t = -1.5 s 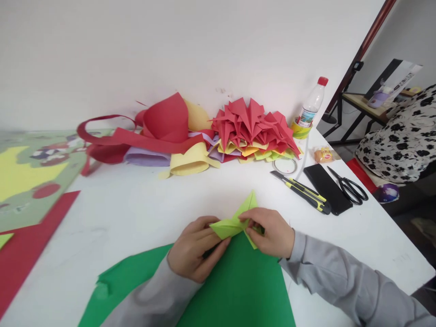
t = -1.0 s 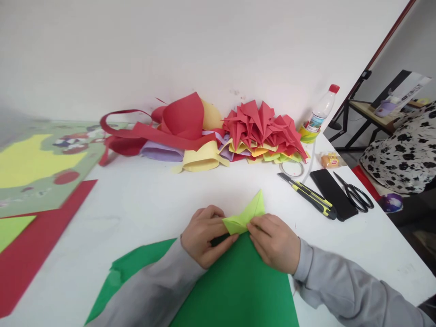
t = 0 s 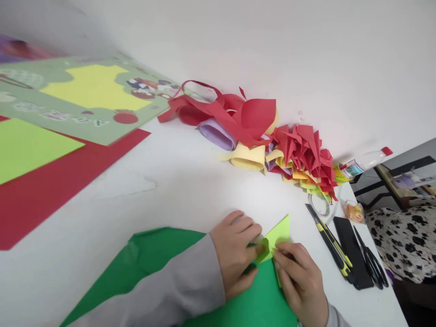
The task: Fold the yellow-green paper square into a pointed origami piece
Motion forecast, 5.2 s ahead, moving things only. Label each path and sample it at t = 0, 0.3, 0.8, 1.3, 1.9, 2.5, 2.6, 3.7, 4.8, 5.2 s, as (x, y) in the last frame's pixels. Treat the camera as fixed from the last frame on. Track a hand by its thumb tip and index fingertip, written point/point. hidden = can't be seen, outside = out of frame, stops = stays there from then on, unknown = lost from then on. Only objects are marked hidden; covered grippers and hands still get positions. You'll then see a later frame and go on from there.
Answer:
yellow-green folded paper: (272, 243) (274, 239) (274, 239) (273, 240) (263, 240) (266, 239) (264, 239) (273, 237) (272, 235) (270, 233)
left hand: (259, 271)/(259, 256) (258, 270)/(263, 251) (253, 264)/(256, 258) (250, 262)/(264, 256) (240, 261)/(258, 248) (247, 238)/(250, 238) (248, 244)/(256, 247) (251, 294)/(267, 246) (254, 280)/(268, 237) (246, 279)/(264, 241)
right hand: (283, 265)/(270, 255) (282, 266)/(271, 252) (280, 264)/(273, 246) (281, 265)/(273, 249) (261, 268)/(264, 248) (263, 266)/(265, 247) (263, 266)/(265, 247) (278, 266)/(269, 259) (263, 261)/(263, 258) (265, 255)/(262, 259)

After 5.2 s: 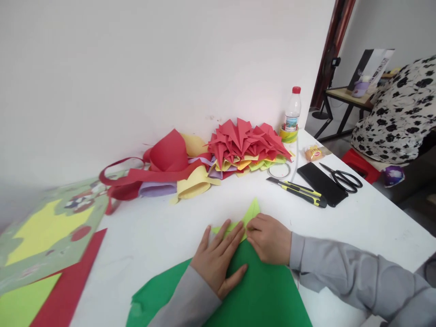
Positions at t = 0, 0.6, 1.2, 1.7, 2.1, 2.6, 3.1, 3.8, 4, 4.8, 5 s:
yellow-green folded paper: (245, 221) (244, 219) (240, 225) (247, 228) (249, 230) (244, 231) (247, 231) (246, 230) (247, 229) stops
left hand: (244, 262)/(245, 229) (242, 253)/(244, 226) (243, 279)/(241, 240) (233, 257)/(245, 248) (241, 250)/(250, 242) stops
right hand: (245, 238)/(248, 241) (245, 238)/(249, 237) (246, 241)/(249, 236) (260, 238)/(258, 219) (268, 239)/(257, 229) (268, 256)/(246, 249) (263, 247)/(255, 249) (264, 233)/(250, 232) (262, 230)/(251, 218) (261, 225)/(257, 231) (260, 224)/(259, 228)

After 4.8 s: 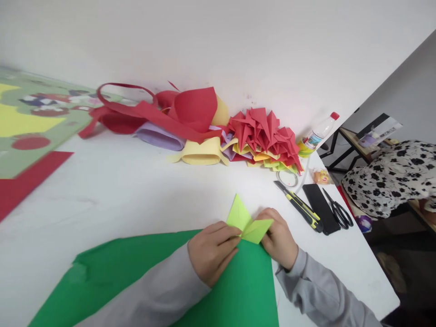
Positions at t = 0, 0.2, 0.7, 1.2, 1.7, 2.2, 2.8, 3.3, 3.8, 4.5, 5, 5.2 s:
left hand: (236, 243)/(243, 244) (233, 243)/(242, 243) (229, 248)/(244, 241) (230, 246)/(245, 238) (232, 243)/(243, 236) (233, 243)/(248, 231) (233, 241)/(246, 227) (234, 244)/(246, 238) (235, 241)/(248, 235) (241, 255)/(253, 232) (234, 251)/(251, 235) (234, 250)/(252, 234)
right hand: (258, 226)/(252, 231) (257, 225)/(253, 229) (258, 234)/(256, 241) (256, 250)/(253, 248) (252, 260)/(245, 240) (251, 253)/(248, 242) (255, 249)/(251, 241) (259, 246)/(249, 241) (260, 245)/(250, 243) (262, 243)/(254, 245) (277, 221)/(269, 219) (265, 233)/(259, 226)

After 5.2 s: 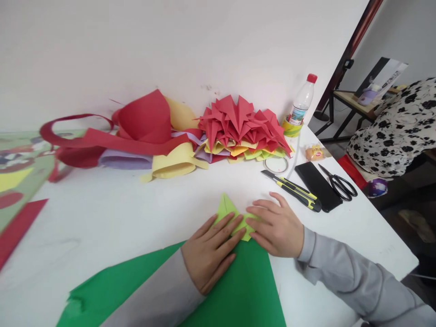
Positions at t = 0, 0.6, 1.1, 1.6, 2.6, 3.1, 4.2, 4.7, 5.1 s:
yellow-green folded paper: (235, 216) (234, 217) (235, 218) (231, 219) (226, 225) stops
left hand: (229, 250)/(246, 230) (231, 252)/(244, 224) (228, 247)/(244, 229) (224, 248)/(247, 237) (240, 265)/(234, 237) (235, 259)/(235, 235) (236, 257)/(236, 234) (250, 279)/(244, 246) (247, 282)/(249, 249)
right hand: (253, 229)/(247, 222) (249, 233)/(248, 228) (246, 235)/(242, 226) (243, 233)/(239, 226) (241, 243)/(237, 232) (241, 233)/(236, 224) (251, 254)/(249, 256) (248, 252)/(245, 240) (250, 250)/(245, 241)

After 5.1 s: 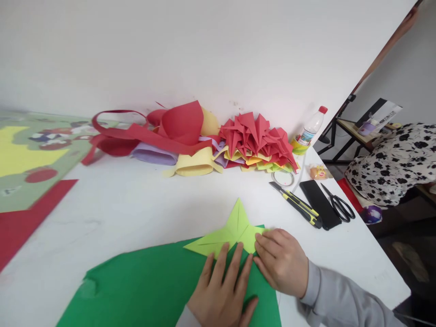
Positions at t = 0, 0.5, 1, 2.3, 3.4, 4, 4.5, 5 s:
left hand: (246, 291)/(251, 257) (248, 288)/(252, 253) (256, 288)/(252, 252) (221, 238)/(224, 243) (217, 257)/(231, 251) (216, 302)/(214, 258) (215, 289)/(216, 257) (229, 241)/(239, 242)
right hand: (255, 256)/(251, 247) (270, 238)/(269, 246) (259, 244)/(250, 239) (246, 246)/(244, 238) (245, 245)/(234, 239) (241, 249)/(229, 244) (240, 251)/(229, 245) (245, 246)/(236, 243)

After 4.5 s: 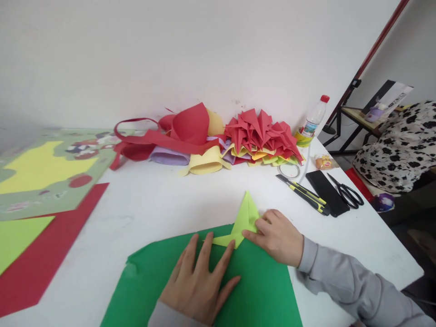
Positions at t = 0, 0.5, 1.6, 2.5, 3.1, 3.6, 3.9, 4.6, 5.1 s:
yellow-green folded paper: (243, 223) (249, 214) (251, 217) (252, 217) (250, 217) (251, 216) stops
left hand: (233, 270)/(232, 244) (242, 229)/(251, 230) (244, 237)/(255, 232) (244, 237)/(255, 235) (243, 237)/(254, 235) (246, 235)/(258, 231) (244, 235)/(261, 228) (263, 230)/(272, 216) (255, 230)/(276, 218)
right hand: (253, 238)/(242, 233) (257, 233)/(249, 231) (263, 229)/(257, 218) (265, 225)/(263, 224) (262, 235)/(259, 236) (274, 225)/(275, 228) (281, 221)/(282, 226) (274, 211)/(273, 208) (271, 204)/(274, 208)

